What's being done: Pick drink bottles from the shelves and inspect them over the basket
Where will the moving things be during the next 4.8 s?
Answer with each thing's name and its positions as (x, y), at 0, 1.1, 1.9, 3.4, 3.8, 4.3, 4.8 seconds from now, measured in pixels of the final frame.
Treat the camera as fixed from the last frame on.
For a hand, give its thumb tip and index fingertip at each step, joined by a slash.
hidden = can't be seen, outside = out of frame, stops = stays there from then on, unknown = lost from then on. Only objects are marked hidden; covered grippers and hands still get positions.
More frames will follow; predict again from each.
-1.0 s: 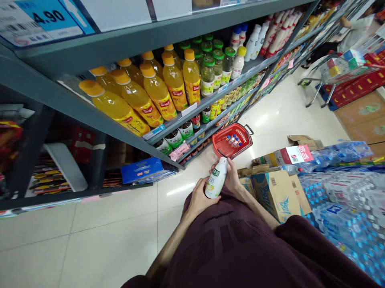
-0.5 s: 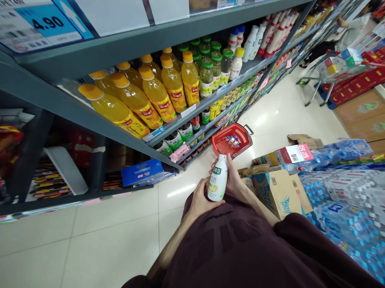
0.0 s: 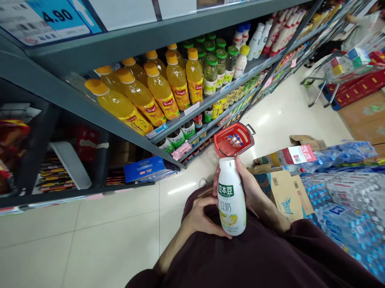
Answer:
white soy milk bottle with green label: (231, 198) (230, 195) (228, 187) (232, 184) (225, 171) (225, 165) (239, 136)
left hand: (228, 238)/(214, 201) (224, 210)/(218, 201) (229, 220)/(217, 199) (237, 216)/(226, 197) (227, 184)/(216, 168) (214, 164)/(227, 176) (233, 141)/(235, 151)
right hand: (234, 155)/(217, 172) (241, 195)/(228, 191) (235, 151)/(218, 166) (238, 150)/(227, 161) (248, 149)/(235, 149) (245, 140)/(230, 141) (247, 125)/(238, 123)

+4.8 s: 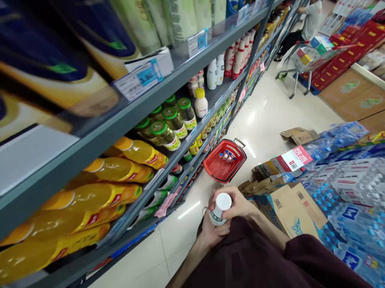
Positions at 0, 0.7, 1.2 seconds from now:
white soy milk bottle with green label: (220, 210) (235, 158) (231, 149)
left hand: (218, 203)/(223, 217) (223, 163)/(224, 162) (228, 161)/(222, 151)
right hand: (221, 220)/(212, 206) (236, 144)/(235, 143) (233, 139)/(232, 139)

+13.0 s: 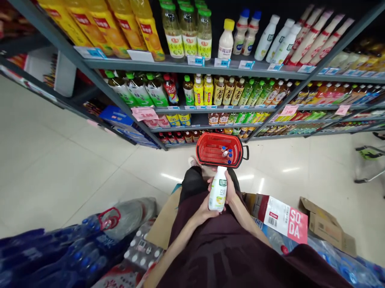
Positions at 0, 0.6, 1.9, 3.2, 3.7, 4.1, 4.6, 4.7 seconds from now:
white soy milk bottle with green label: (218, 190) (218, 187) (225, 186) (223, 185) (223, 186) (224, 184) (222, 186) (221, 187)
left hand: (219, 211)/(223, 193) (225, 207)/(219, 187) (222, 200)/(220, 192) (220, 199)/(218, 186) (221, 200)/(216, 186) (220, 199)/(214, 183) (216, 196)/(219, 195) (215, 195)/(219, 199)
right hand: (225, 170)/(211, 174) (222, 169)/(215, 173) (237, 168)/(230, 168) (234, 168)/(229, 169) (233, 168)/(229, 170) (234, 168)/(230, 169) (232, 170)/(230, 172) (233, 170)/(230, 172)

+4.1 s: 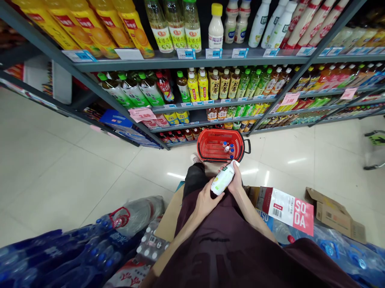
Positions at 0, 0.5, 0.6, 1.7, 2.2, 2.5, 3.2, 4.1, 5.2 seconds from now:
left hand: (222, 193)/(215, 178) (217, 191)/(220, 189) (215, 190)/(220, 193) (219, 193)/(214, 179) (219, 193)/(215, 178) (220, 193)/(215, 178) (219, 193)/(214, 178) (209, 187)/(221, 195) (211, 187)/(219, 188)

